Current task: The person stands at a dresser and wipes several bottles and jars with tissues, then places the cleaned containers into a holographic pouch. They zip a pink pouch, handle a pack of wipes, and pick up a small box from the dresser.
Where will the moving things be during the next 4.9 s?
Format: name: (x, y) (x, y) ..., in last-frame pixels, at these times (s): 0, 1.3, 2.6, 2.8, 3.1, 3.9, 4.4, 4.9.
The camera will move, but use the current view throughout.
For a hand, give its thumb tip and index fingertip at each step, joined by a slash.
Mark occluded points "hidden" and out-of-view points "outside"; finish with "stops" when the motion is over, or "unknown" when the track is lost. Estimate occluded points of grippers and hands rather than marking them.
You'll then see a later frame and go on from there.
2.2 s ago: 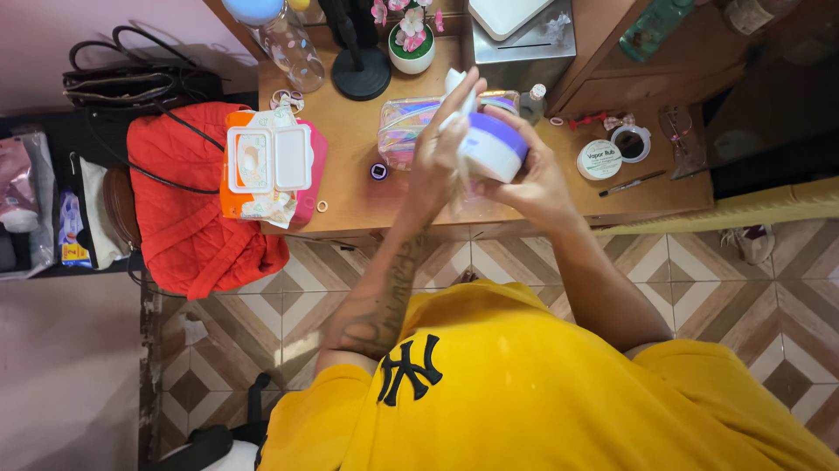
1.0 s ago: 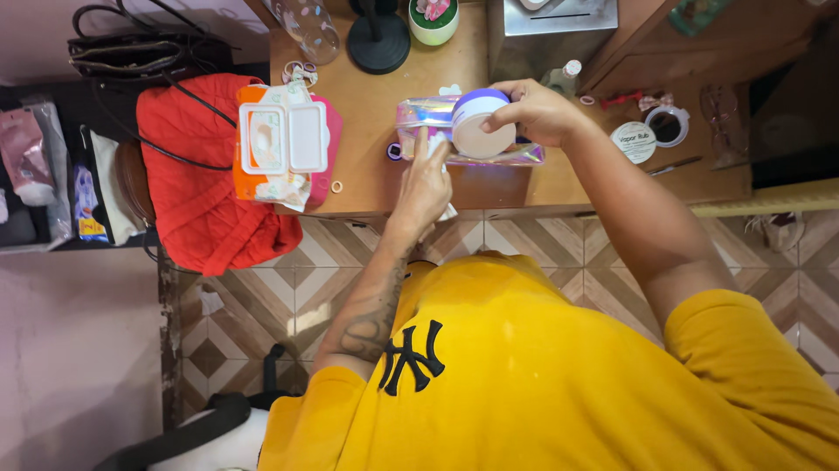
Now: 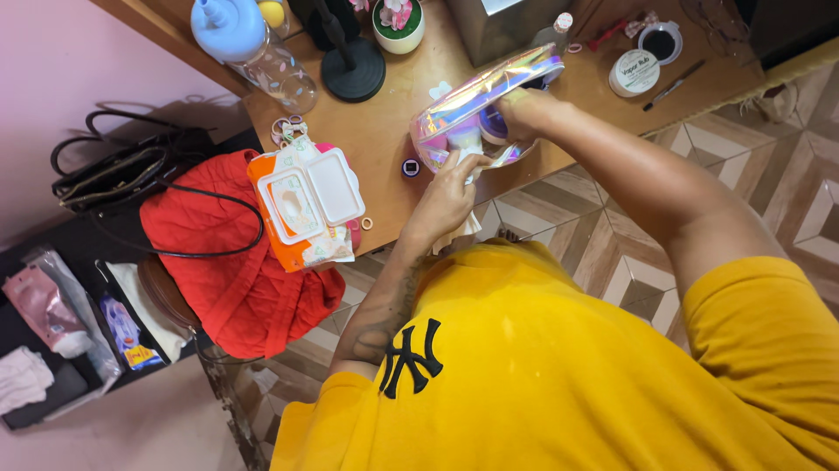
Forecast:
white jar with purple lid: (493, 124) hidden (546, 91) stops
white wet wipe: (469, 164) (491, 150) (778, 11) (775, 23) (727, 31) (619, 77) (557, 153) (504, 126)
holographic pouch: (478, 111) (506, 93) (522, 89) stops
clear jar with peach lid: hidden hidden outside outside outside (635, 93) (576, 152) (540, 112)
left hand: (470, 182)/(492, 159) (491, 147)/(512, 118) outside outside outside (634, 81)/(620, 65) (600, 157)/(564, 99) (536, 96)/(532, 88)
right hand: (511, 142)/(494, 105) (474, 137)/(459, 91) outside outside outside (646, 127)/(630, 5) (588, 82)/(532, 56) (561, 117)/(532, 66)

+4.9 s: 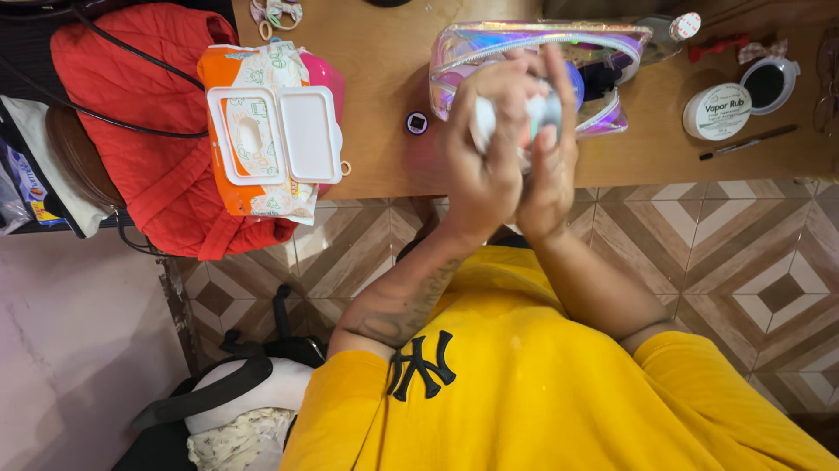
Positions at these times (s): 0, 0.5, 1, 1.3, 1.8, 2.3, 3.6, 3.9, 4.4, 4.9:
white wet wipe: (488, 124) (484, 114) (537, 150) (525, 106) (550, 126) (500, 112) (502, 112) (481, 85) (507, 110) (477, 94)
clear jar with peach lid: (535, 120) (525, 147) (554, 110) (553, 109) (538, 121) (525, 131) (524, 133) (507, 138) (524, 129) (509, 121)
left hand: (534, 106)/(536, 90) (501, 98)/(538, 98) (568, 147)/(547, 81) (518, 96)/(532, 59) (549, 115)/(534, 54) (512, 109)/(507, 58) (516, 154)/(534, 119) (496, 123)/(501, 103) (521, 144)/(525, 125) (464, 124)/(477, 84)
right hand: (551, 141)/(551, 56) (561, 109)/(532, 102) (593, 88)/(543, 68) (553, 133)/(554, 73) (584, 102)/(541, 100) (565, 91)/(517, 84) (495, 175)/(564, 4) (485, 180)/(553, 20) (479, 176)/(553, 15) (488, 163)/(540, 25)

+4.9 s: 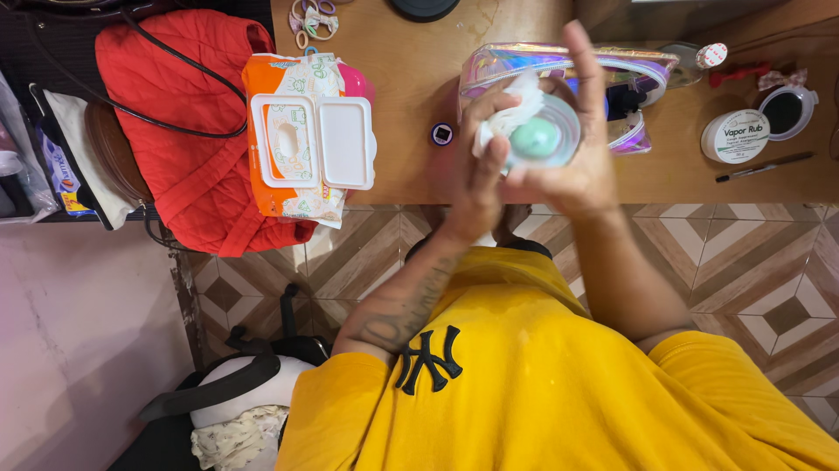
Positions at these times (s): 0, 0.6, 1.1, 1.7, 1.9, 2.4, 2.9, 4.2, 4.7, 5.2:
white wet wipe: (511, 107) (491, 94) (540, 107) (576, 135) (583, 184) (504, 176) (504, 202) (510, 198) (507, 203) (513, 211)
holographic pouch: (564, 92) (564, 92) (564, 92) (564, 92) (564, 92) (556, 123) (555, 135) stops
clear jar with peach lid: (540, 136) (521, 140) (526, 166) (598, 110) (623, 116) (545, 128) (481, 106) (501, 107) stops
small container with pale round cap: (514, 96) (514, 96) (514, 96) (514, 96) (514, 96) hidden hidden hidden (542, 116) (588, 129)
left hand: (497, 136)/(511, 98) (480, 116)/(498, 80) (509, 127)/(526, 81) (584, 175)/(586, 130) (575, 191)/(609, 171) (486, 190)/(506, 157) (483, 204)/(504, 187) (493, 207)/(517, 182) (497, 210)/(513, 183) (504, 218)/(518, 195)
right hand: (517, 176)/(576, 46) (569, 118)/(544, 80) (541, 141)/(534, 94) (640, 132)/(590, 76) (742, 95)/(629, 75) (560, 147)/(553, 97) (494, 96)/(497, 84) (504, 144)/(519, 107) (539, 136)/(560, 96) (580, 149)/(593, 99)

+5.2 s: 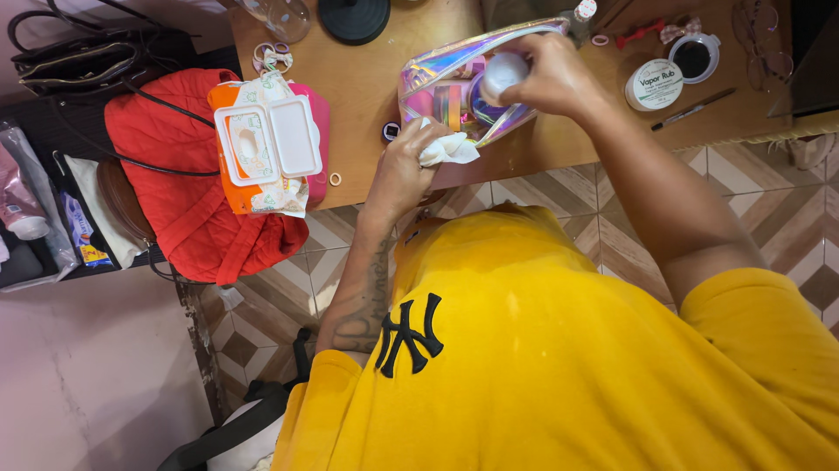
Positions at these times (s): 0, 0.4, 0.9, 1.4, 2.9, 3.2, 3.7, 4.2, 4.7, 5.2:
white wet wipe: (448, 149) (429, 137) (442, 150) (439, 145) (643, 126) (684, 131) (689, 126) (693, 128) (743, 103) (755, 92)
holographic pouch: (475, 82) (475, 79) (477, 84) (477, 81) (436, 85) stops
small container with pale round cap: (503, 76) (459, 101) (428, 90) hidden (423, 84) stops
left hand: (443, 157)/(449, 133) (417, 160)/(420, 112) (428, 168)/(435, 123) (424, 165)/(430, 120) (610, 144)/(656, 86) (649, 151)/(698, 90) (660, 147)/(703, 87) (664, 150)/(706, 89) (711, 129)/(761, 58) (722, 121)/(775, 45)
right hand: (504, 97)/(505, 54) (467, 117)/(463, 73) (414, 100)/(429, 77) (414, 103)/(424, 78) outside outside unknown

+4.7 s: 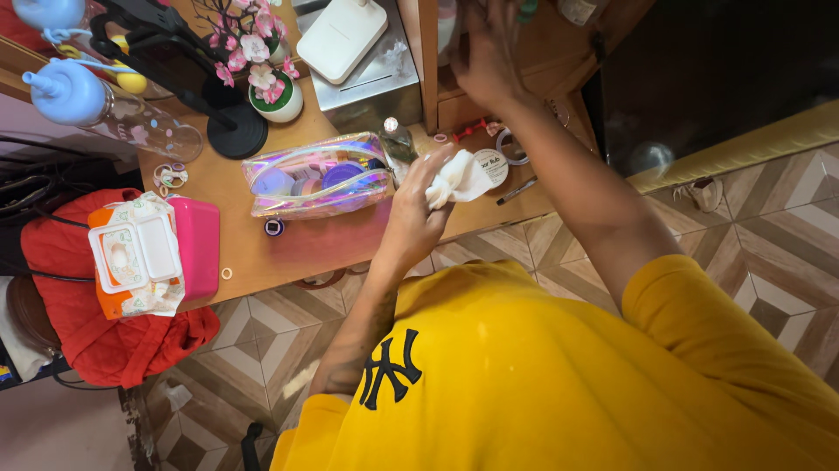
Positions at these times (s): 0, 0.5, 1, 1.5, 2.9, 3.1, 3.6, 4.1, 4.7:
white wet wipe: (458, 179) (463, 171) (443, 172) (476, 59) (412, 115) (414, 137) (295, 150) (323, 162) (386, 165)
white bottle with pink cap: (447, 29) (468, 31) (472, 34) hidden (442, 120) (421, 127) (271, 159) (248, 156) (474, 38)
left hand: (450, 200)/(449, 149) (454, 193)/(455, 139) (440, 171)/(422, 130) (467, 79)/(459, 34) (405, 124)/(411, 106) (401, 149)/(390, 126) (291, 138)/(310, 138) (293, 127)/(321, 122) (376, 148)/(393, 158)
right hand: (460, 46)/(463, 1) (465, 30)/(482, 3) (468, 39)/outside (457, 107)/(458, 46) (455, 91)/(465, 82) (450, 79)/(444, 99) (304, 113)/(309, 132) (283, 153)/(286, 137) (484, 24)/outside

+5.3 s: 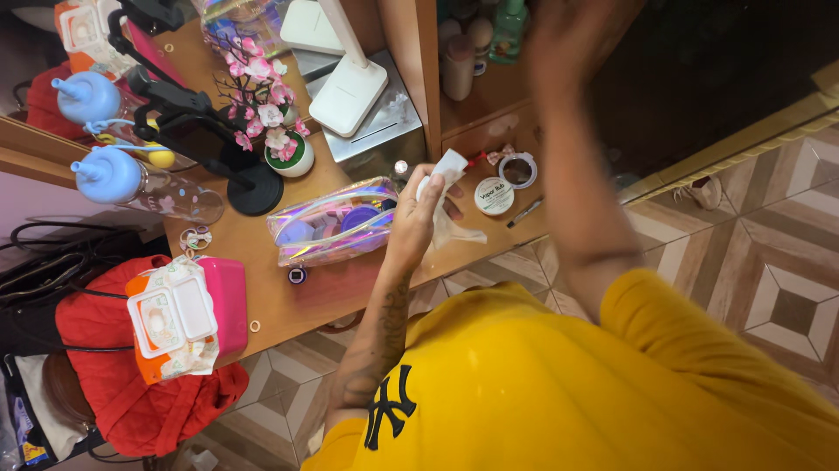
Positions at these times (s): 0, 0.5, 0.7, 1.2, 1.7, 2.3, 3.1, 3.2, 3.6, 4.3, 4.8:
white wet wipe: (447, 183) (456, 171) (452, 172) (406, 168) (273, 199) (245, 205) (252, 196) (265, 198) (268, 203) (267, 189) (244, 194)
small dark pink bottle with white cap: hidden hidden hidden (406, 139) (297, 197) hidden hidden hidden (288, 232) (280, 238) (275, 206)
left hand: (437, 173)/(450, 177) (452, 170)/(464, 173) (445, 176)/(460, 177) (380, 144)/(394, 114) (304, 221)/(280, 189) (263, 219)/(227, 192) (245, 207)/(249, 195) (273, 196)/(264, 187) (268, 201)/(275, 189) (281, 200)/(278, 191) (257, 197)/(260, 176)

